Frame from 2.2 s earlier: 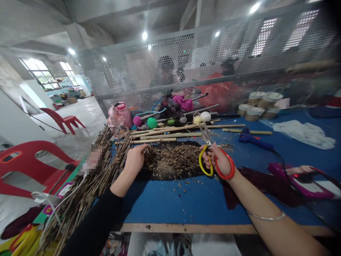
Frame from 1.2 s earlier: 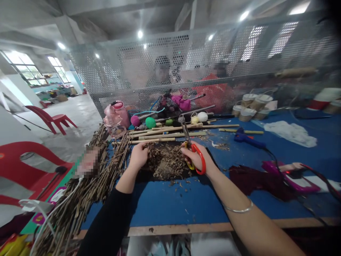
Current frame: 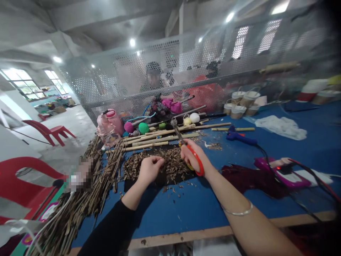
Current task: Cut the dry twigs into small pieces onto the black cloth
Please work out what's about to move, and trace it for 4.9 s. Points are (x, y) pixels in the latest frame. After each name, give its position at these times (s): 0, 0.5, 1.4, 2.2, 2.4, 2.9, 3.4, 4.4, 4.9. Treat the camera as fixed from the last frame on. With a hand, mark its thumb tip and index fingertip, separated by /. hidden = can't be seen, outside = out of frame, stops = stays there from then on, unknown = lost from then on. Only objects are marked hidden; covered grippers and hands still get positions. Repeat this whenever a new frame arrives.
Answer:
scissors with red and yellow handles: (185, 148) (186, 181) (186, 184) (182, 182) (185, 180) (180, 183) (183, 181) (182, 183) (194, 173)
small bunch of dry twig pieces: (161, 161) (166, 168) (165, 168) (168, 170) (167, 168) (167, 172) (167, 170) (168, 171) (161, 169)
left hand: (165, 160)/(165, 164) (167, 164)/(167, 167) (164, 163)/(164, 166) (170, 167)/(169, 170) (168, 165)/(167, 169) (170, 167)/(169, 171) (167, 165)/(168, 169) (169, 169)/(170, 169) (163, 171)/(163, 171)
right hand: (179, 147)/(178, 144) (176, 186)/(178, 168) (173, 189)/(179, 175) (174, 184)/(180, 181) (176, 180)/(183, 179) (171, 186)/(177, 174) (174, 182)/(182, 181) (175, 184)/(180, 178) (183, 178)/(193, 178)

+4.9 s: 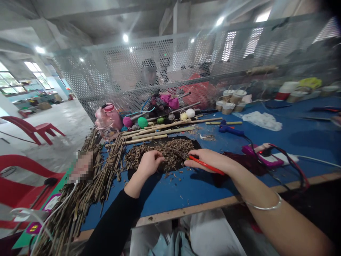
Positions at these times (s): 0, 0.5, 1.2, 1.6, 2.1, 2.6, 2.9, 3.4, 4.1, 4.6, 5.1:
scissors with red and yellow handles: (194, 159) (196, 164) (181, 167) (183, 168) (195, 153) (199, 133) (199, 134) (196, 136) (196, 154) (187, 164) (188, 165)
small bunch of dry twig pieces: (163, 158) (168, 167) (167, 158) (166, 156) (171, 160) (171, 159) (174, 153) (176, 161) (170, 153) stops
left hand: (165, 160)/(164, 160) (169, 169)/(168, 171) (167, 156)/(166, 155) (166, 155)/(161, 154) (170, 161)/(171, 158) (171, 160)/(173, 159) (173, 156)/(174, 151) (177, 165)/(174, 163) (172, 150)/(173, 152) stops
right hand: (184, 162)/(192, 164) (187, 166)/(189, 161) (174, 171)/(177, 161) (175, 170)/(180, 169) (185, 154)/(185, 149) (192, 132)/(190, 130) (193, 132)/(191, 131) (189, 135)/(189, 132) (186, 155)/(186, 146) (180, 167)/(181, 161) (181, 170)/(182, 158)

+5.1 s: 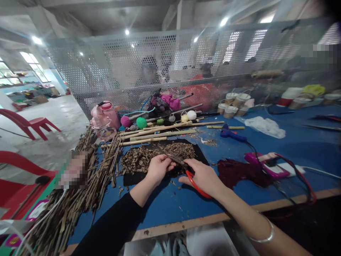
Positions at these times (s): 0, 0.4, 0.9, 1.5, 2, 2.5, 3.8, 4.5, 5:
scissors with red and yellow handles: (188, 172) (188, 171) (204, 160) (197, 142) (190, 151) (181, 162) (180, 162) stops
small bunch of dry twig pieces: (170, 161) (171, 159) (169, 155) (162, 158) (162, 151) stops
left hand: (173, 157)/(174, 159) (173, 157)/(174, 158) (170, 158)/(169, 153) (164, 163)/(164, 153) (165, 153)/(161, 148) (167, 154)/(164, 150) (165, 153)/(166, 152) (164, 152)/(162, 152) (167, 153)/(163, 151)
right hand: (181, 177)/(182, 164) (181, 173)/(184, 164) (194, 165)/(195, 160) (189, 143)/(188, 137) (181, 156)/(181, 144) (174, 170)/(174, 153) (172, 171)/(173, 156) (171, 169)/(175, 161) (170, 170)/(173, 157)

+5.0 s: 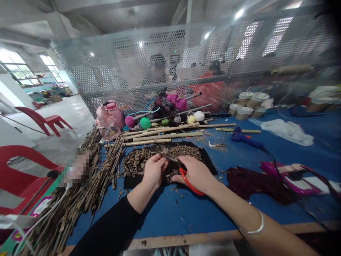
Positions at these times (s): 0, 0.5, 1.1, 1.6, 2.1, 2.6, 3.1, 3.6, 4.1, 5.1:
scissors with red and yellow handles: (181, 169) (189, 177) (189, 180) (191, 182) (195, 179) (196, 179) (200, 176) (210, 178) (205, 183) (201, 182)
small bunch of dry twig pieces: (165, 157) (172, 164) (170, 163) (174, 166) (171, 164) (172, 162) (169, 162) (175, 162) (176, 161) (176, 163)
left hand: (169, 157)/(166, 155) (174, 162)/(173, 163) (175, 163)/(173, 161) (175, 162)/(175, 164) (173, 161)/(174, 164) (174, 165)/(170, 158) (169, 164)/(172, 160) (178, 165)/(175, 160) (175, 161)/(175, 161) (178, 162)/(177, 164)
right hand: (172, 176)/(177, 162) (180, 178)/(188, 176) (181, 186)/(185, 169) (181, 182)/(186, 174) (184, 179)/(192, 178) (185, 182)/(193, 173) (189, 178)/(196, 168) (197, 177)/(203, 171) (194, 188)/(200, 176) (191, 186)/(195, 174)

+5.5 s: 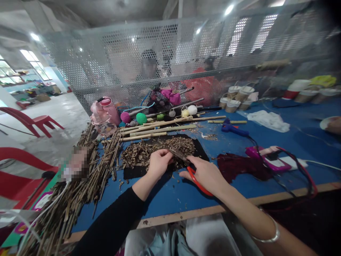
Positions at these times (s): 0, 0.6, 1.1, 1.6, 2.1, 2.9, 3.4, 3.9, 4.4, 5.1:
scissors with red and yellow handles: (190, 169) (198, 148) (186, 140) (191, 138) (189, 137) (195, 134) (196, 134) (189, 137) stops
small bunch of dry twig pieces: (172, 154) (160, 146) hidden hidden hidden hidden hidden hidden hidden hidden
left hand: (174, 153)/(174, 157) (161, 150)/(160, 143) (151, 152)/(153, 148) (153, 151)/(155, 149) (160, 158)/(161, 151) (164, 148)/(169, 146) (157, 151)/(159, 147) (164, 149)/(162, 145) (164, 147)/(163, 141) (165, 150)/(168, 144)
right hand: (182, 170)/(186, 162) (188, 148)/(187, 152) (178, 141)/(180, 130) (181, 139)/(185, 128) (182, 136)/(185, 128) (187, 132)/(190, 125) (187, 132)/(189, 126) (180, 136)/(183, 130) stops

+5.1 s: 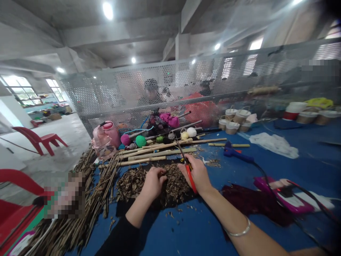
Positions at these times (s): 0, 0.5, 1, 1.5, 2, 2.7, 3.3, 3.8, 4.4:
scissors with red and yellow handles: (187, 166) (184, 168) (187, 171) (192, 195) (187, 199) stops
small bunch of dry twig pieces: hidden (167, 175) (161, 170) (165, 178) (167, 183) (164, 180) (165, 183) (166, 186) (163, 179)
left hand: (164, 178)/(166, 171) (165, 178)/(173, 175) (161, 173)/(162, 167) (171, 180)/(169, 174) (171, 184)/(165, 180) (168, 180)/(163, 177) (170, 184)/(160, 180) (171, 186)/(161, 183) (166, 179)/(160, 176)
right hand: (179, 163)/(182, 157) (177, 165)/(180, 158) (178, 171)/(181, 166) (180, 202)/(181, 188) (174, 201)/(186, 200) (175, 205)/(182, 189) (173, 202)/(181, 192) (177, 200)/(188, 202) (175, 205)/(184, 191)

